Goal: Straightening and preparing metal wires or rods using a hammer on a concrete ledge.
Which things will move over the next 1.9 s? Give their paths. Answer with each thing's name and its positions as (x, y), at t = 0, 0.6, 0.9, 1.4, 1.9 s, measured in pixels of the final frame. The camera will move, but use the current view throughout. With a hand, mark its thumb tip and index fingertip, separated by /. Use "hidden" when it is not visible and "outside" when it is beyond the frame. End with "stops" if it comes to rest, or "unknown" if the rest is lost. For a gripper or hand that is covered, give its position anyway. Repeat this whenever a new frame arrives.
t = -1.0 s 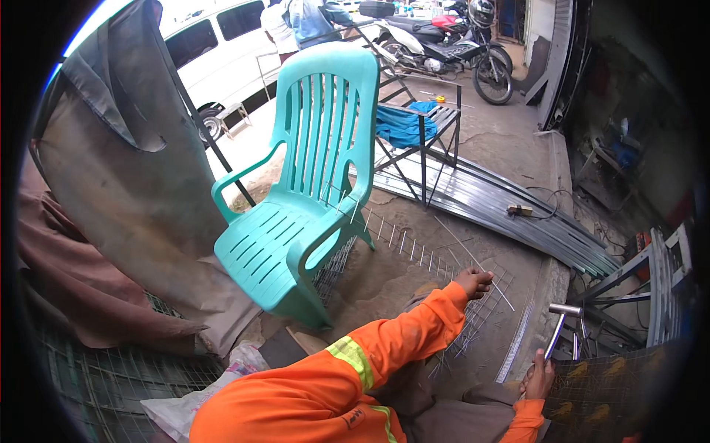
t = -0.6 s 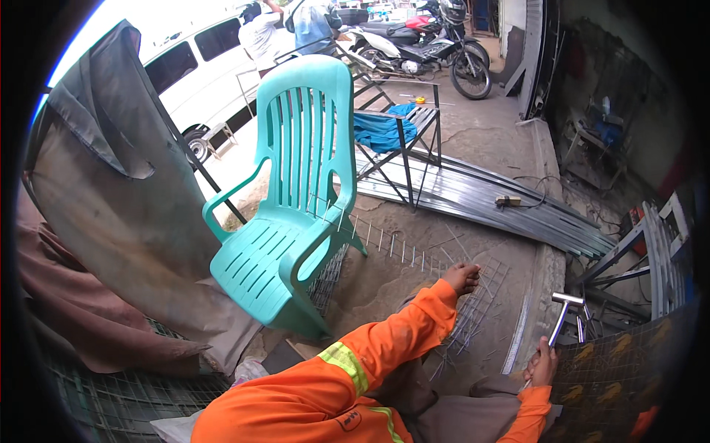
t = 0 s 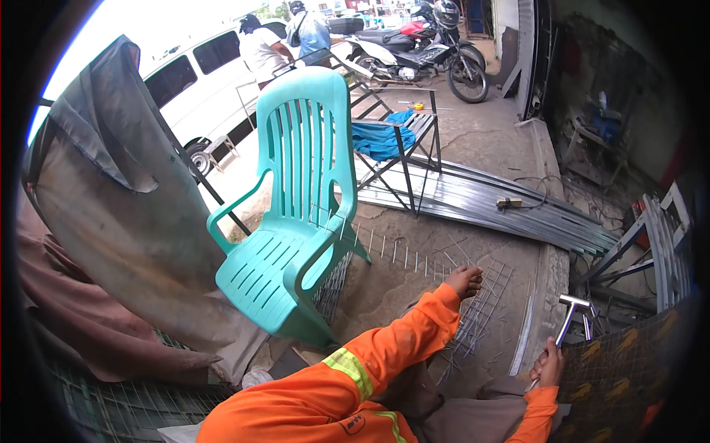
thin metal wire rod: (468, 260) (469, 262) (470, 263) (478, 262) (488, 263)
left hand: (481, 269)/(477, 272) (480, 270)/(476, 271) (482, 270)/(480, 271) (494, 273)/(487, 279) (505, 276)/(499, 282)
right hand: (554, 338)/(548, 350) (557, 338)/(549, 350) (558, 339)/(550, 349) (558, 333)/(552, 345) (552, 320)/(547, 331)

